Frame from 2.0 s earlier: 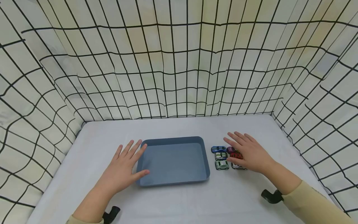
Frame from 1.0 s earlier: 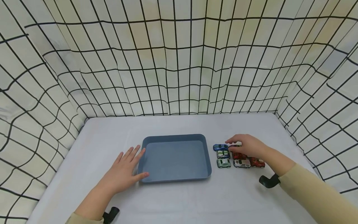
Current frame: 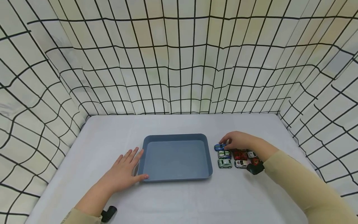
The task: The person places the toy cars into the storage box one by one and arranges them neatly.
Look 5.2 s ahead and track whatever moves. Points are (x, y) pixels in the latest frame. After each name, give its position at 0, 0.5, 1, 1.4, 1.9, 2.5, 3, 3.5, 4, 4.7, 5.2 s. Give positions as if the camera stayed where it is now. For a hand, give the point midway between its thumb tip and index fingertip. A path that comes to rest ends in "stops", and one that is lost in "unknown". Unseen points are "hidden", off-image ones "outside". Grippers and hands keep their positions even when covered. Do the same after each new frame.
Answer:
blue toy car: (222, 147) (222, 147) (222, 146) (221, 142) (218, 140) (202, 143) (184, 152) (168, 162) (161, 167) (158, 170) (158, 170)
right hand: (214, 146) (215, 147) (215, 145) (214, 142) (210, 140) (196, 142) (177, 151) (162, 161) (154, 166) (150, 169) (150, 168)

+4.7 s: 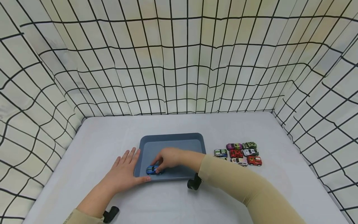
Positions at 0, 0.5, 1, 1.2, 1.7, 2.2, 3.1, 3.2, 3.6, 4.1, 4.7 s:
right hand: (147, 169) (147, 168) (150, 163) (157, 160) (180, 153) (206, 149) (213, 151) (213, 151) (213, 152) (213, 151) (213, 149)

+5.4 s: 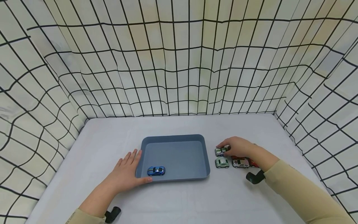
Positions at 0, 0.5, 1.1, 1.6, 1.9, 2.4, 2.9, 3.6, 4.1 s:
white toy car with green stripes and red rear: (222, 151) (220, 147) (214, 140) (200, 140) (190, 142) (175, 148) (165, 155) (157, 157) (157, 158)
right hand: (213, 151) (212, 146) (205, 141) (192, 140) (182, 142) (166, 148) (156, 154) (148, 157) (150, 157)

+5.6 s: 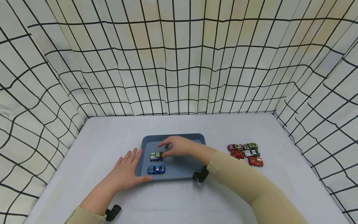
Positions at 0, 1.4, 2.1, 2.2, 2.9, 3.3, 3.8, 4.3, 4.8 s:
pale green toy car: (221, 162) (221, 162) (222, 161) (222, 161) (221, 161) (220, 158) (217, 151) (203, 142) (185, 141)
right hand: (153, 151) (208, 152) (214, 160) (214, 160) (213, 160) (213, 157) (210, 150) (195, 142) (178, 141)

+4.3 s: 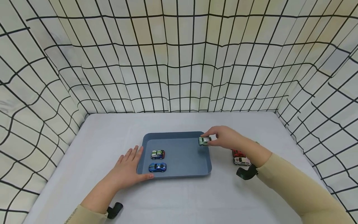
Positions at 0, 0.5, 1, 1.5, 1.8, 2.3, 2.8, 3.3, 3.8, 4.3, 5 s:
pale green toy car: (205, 141) (187, 140) (171, 142) (163, 144) stops
right hand: (197, 141) (179, 139) (163, 142) (155, 143) (154, 144) (152, 143) (151, 142) (153, 141) (166, 139) (190, 137) (224, 141)

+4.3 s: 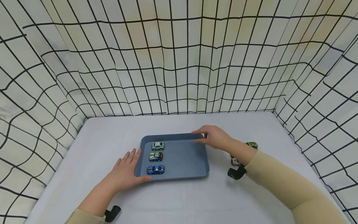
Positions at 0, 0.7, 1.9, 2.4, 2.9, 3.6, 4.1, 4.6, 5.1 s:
purple toy car: (234, 146) (234, 146) (233, 146) (232, 146) (230, 142) (219, 141) (202, 146) (183, 156) (177, 165)
right hand: (187, 138) (221, 142) (226, 146) (225, 145) (223, 141) (212, 141) (195, 147) (177, 155) (170, 164)

